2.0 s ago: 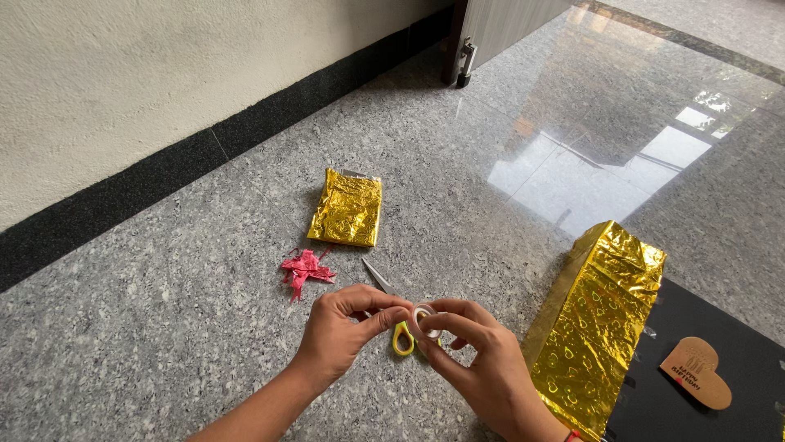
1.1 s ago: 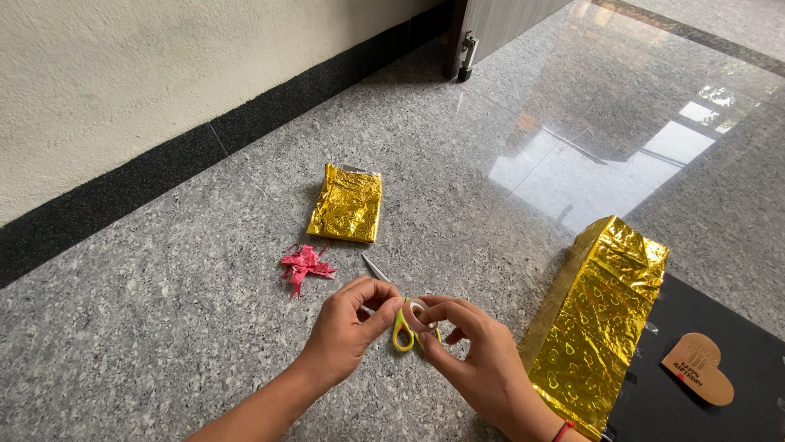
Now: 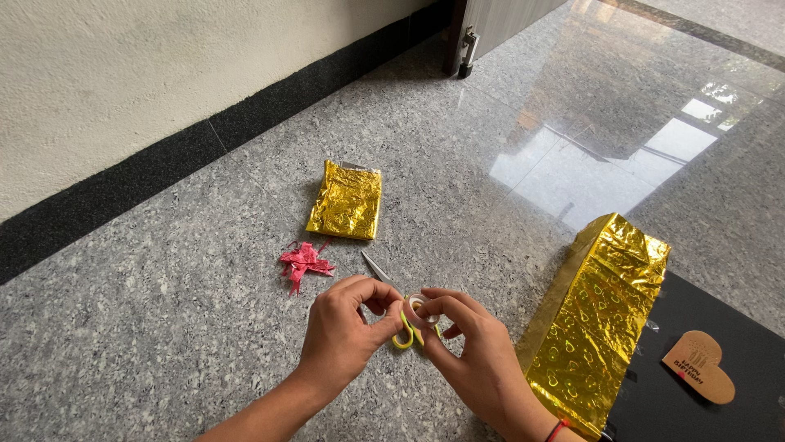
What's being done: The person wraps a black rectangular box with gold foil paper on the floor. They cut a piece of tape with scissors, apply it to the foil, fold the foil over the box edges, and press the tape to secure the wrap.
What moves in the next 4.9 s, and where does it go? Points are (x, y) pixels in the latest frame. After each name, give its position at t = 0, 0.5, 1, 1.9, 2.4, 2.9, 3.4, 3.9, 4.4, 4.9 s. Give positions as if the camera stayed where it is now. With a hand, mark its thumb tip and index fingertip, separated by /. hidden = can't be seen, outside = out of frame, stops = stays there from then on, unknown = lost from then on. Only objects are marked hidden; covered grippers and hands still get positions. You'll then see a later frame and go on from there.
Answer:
small roll of clear tape: (421, 311) (421, 315) (425, 319) (430, 324) (438, 325) (435, 322) (440, 315) (441, 305) (431, 300) (411, 303)
left hand: (405, 309)/(396, 308) (404, 308)/(397, 306) (397, 306)/(402, 310) (409, 317)/(412, 316) (414, 316)/(419, 322) (412, 317)/(412, 323) (403, 307)/(412, 313) (399, 302)/(403, 305) (392, 295)/(394, 300) (376, 299)/(378, 303)
right hand: (417, 328)/(416, 309) (425, 330)/(422, 316) (435, 325)/(431, 334) (436, 327)/(436, 333) (429, 333)/(424, 325) (438, 327)/(425, 324) (450, 320)/(430, 323) (455, 310)/(433, 313) (436, 318)/(429, 296) (425, 312)/(424, 293)

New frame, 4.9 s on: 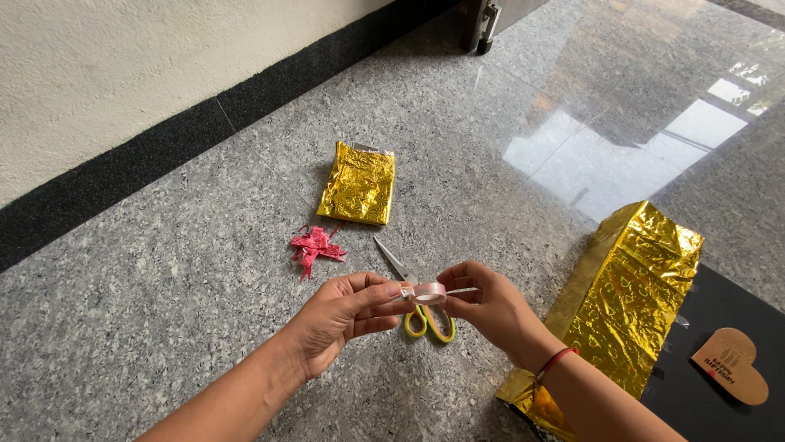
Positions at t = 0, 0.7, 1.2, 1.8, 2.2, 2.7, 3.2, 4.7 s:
small roll of clear tape: (429, 292) (421, 288) (420, 287) (415, 279) (401, 269) (392, 266) (390, 269) (403, 273)
green-handled scissors: (412, 285) (416, 282) (413, 285) (419, 288) (425, 293) (432, 311) (427, 347) (421, 347)
left hand: (393, 287)/(394, 291) (388, 283)/(390, 287) (388, 281)/(387, 287) (382, 277)/(384, 281) (369, 271)/(374, 272) (361, 267)/(363, 269) (360, 272)/(363, 273) (373, 274)/(373, 277)
right hand: (442, 300)/(440, 281) (431, 322)/(443, 300) (437, 319)/(445, 302) (436, 319)/(448, 308) (438, 321)/(437, 326) (450, 334)/(441, 349) (452, 366)/(450, 383) (439, 362)/(437, 384)

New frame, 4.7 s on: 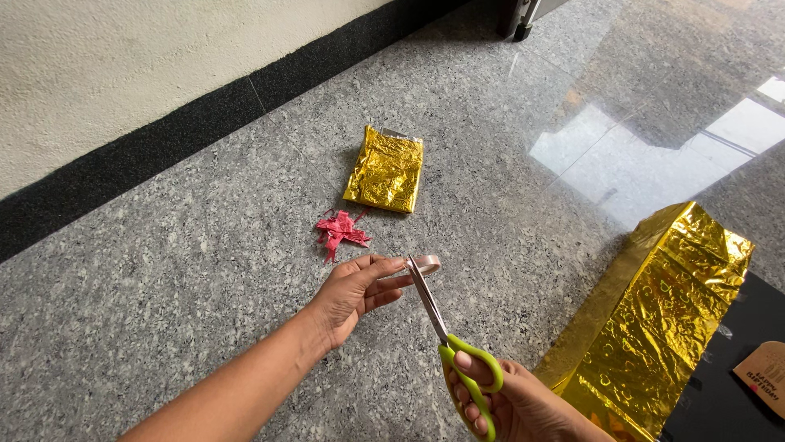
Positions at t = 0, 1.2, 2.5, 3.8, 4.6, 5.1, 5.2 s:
small roll of clear tape: (426, 264) (425, 268) (397, 272) stops
green-handled scissors: (444, 338) (443, 335) (457, 285) (454, 281) (445, 287) (443, 290) (452, 288)
cut piece of clear tape: hidden hidden (390, 261) (394, 260) (399, 258) (415, 266) (425, 264)
left hand: (396, 262)/(395, 266) (396, 267)/(395, 270) (380, 260)/(382, 262) (381, 261)/(390, 264) (388, 261)/(393, 266) (404, 266)/(411, 269) (414, 265)/(419, 267)
right hand: (459, 355)/(455, 376) (458, 357)/(454, 376) (447, 317)/(468, 325) (463, 309)/(476, 302) (460, 312)/(468, 304) (468, 305)/(474, 297) (469, 300)/(478, 285)

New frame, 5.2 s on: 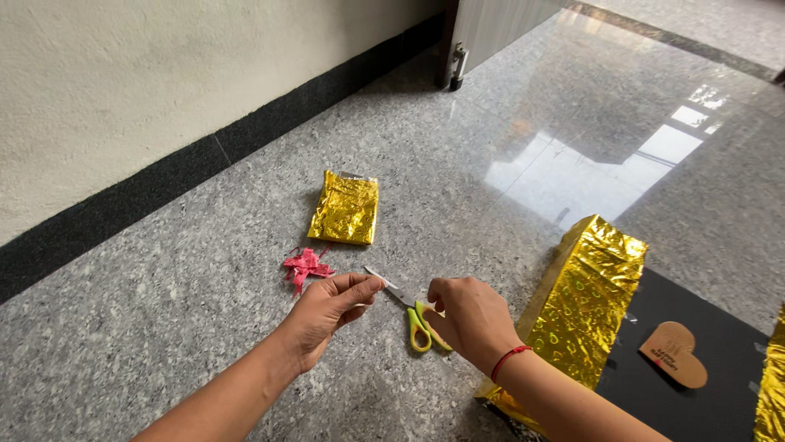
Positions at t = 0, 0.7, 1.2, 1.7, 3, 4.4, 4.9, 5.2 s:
cut piece of clear tape: (384, 284) (457, 251) (544, 249) (616, 244) (658, 260) (656, 273) (650, 274) (648, 279)
large gold foil wrapping sheet: (585, 313) (585, 313) (598, 296) (593, 304) (594, 307) (594, 307) (594, 307) (590, 313)
left hand: (374, 286)/(379, 287) (448, 251)/(450, 256) (544, 249)/(532, 255) (617, 242)/(598, 247) (656, 256)/(647, 261) (653, 272)/(645, 275) (648, 274)/(640, 266) (641, 284)/(640, 271)
right hand: (426, 312)/(434, 299) (522, 307)/(509, 285) (578, 312)/(582, 280) (614, 327)/(618, 294) (683, 274)/(656, 265) (660, 280)/(659, 279) (655, 283)/(656, 275) (653, 285)/(660, 276)

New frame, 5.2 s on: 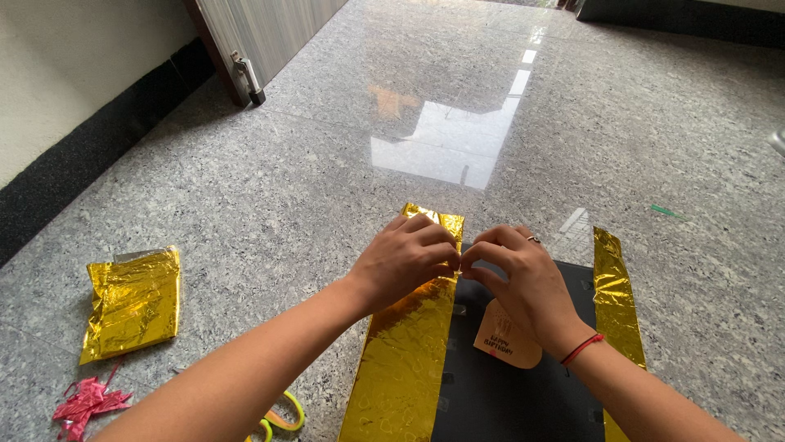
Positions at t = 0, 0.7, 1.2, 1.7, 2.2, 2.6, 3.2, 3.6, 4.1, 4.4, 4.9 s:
left hand: (457, 275)/(453, 262) (449, 271)/(452, 262) (454, 264)/(453, 257) (450, 269)/(458, 265) (455, 272)/(462, 266) (456, 275)/(463, 267) (456, 270)/(464, 268) (454, 272)/(465, 271) (442, 269)/(460, 270) (434, 277)/(457, 276) (435, 282)/(445, 264)
right hand: (464, 274)/(468, 262) (470, 273)/(474, 267) (476, 278)/(470, 271) (481, 277)/(476, 274) (481, 278)/(476, 267) (482, 277)/(476, 266) (488, 275)/(476, 265) (511, 300)/(468, 268) stops

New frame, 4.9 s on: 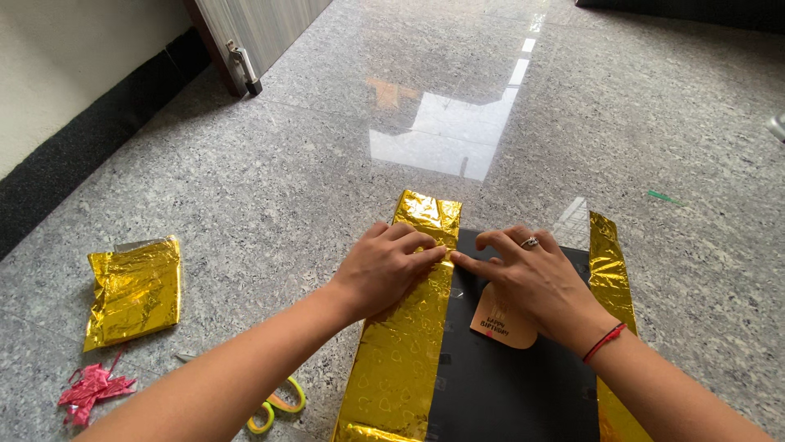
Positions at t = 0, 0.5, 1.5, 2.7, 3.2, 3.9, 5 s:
left hand: (431, 270)/(441, 252) (436, 293)/(447, 250) (439, 298)/(446, 249) stops
right hand: (503, 287)/(450, 251) (501, 277)/(454, 248) (480, 271)/(447, 232) (467, 241)/(457, 232) (447, 238)/(446, 232) (454, 239)/(450, 235) (492, 227)/(485, 225)

